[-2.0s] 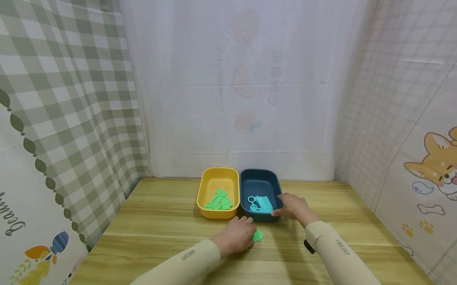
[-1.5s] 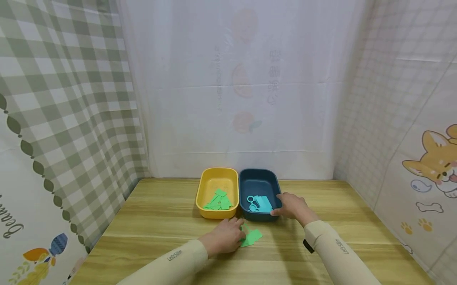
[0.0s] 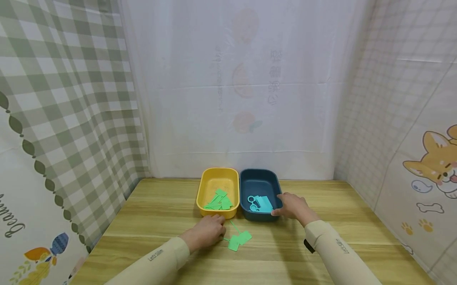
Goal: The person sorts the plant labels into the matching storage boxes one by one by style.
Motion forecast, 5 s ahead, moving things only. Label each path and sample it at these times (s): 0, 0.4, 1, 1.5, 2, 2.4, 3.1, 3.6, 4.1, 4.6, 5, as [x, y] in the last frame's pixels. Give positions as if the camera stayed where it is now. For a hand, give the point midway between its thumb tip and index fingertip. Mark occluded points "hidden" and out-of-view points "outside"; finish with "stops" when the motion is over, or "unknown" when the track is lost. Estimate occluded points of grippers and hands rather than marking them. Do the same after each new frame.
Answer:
green T-shaped plant label: [234, 244] [234, 244] [237, 238] [238, 234] [240, 230] [240, 224] [238, 212] [231, 200] [227, 195] [229, 195] [227, 200]
left hand: [225, 240] [225, 240] [226, 236] [227, 232] [229, 228] [229, 223] [227, 213] [221, 203] [217, 198] [222, 196] [225, 198]

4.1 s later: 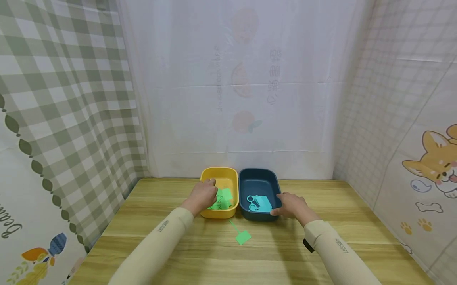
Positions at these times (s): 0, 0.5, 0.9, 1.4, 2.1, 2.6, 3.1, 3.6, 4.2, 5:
left hand: [216, 198] [221, 196] [225, 197] [229, 200] [245, 219] [246, 234] [236, 236] [232, 241] [242, 246] [240, 245]

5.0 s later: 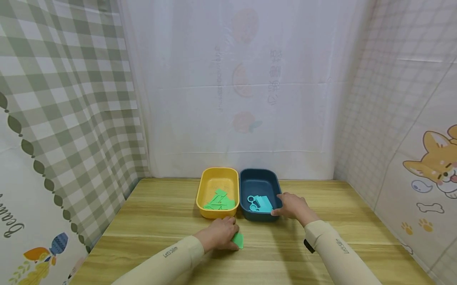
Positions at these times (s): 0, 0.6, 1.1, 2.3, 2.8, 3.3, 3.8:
green T-shaped plant label: [239, 240] [239, 241] [239, 241] [234, 212] [226, 195] [224, 196] [226, 202]
left hand: [241, 245] [239, 247] [240, 242] [237, 211] [229, 193] [226, 194] [229, 198]

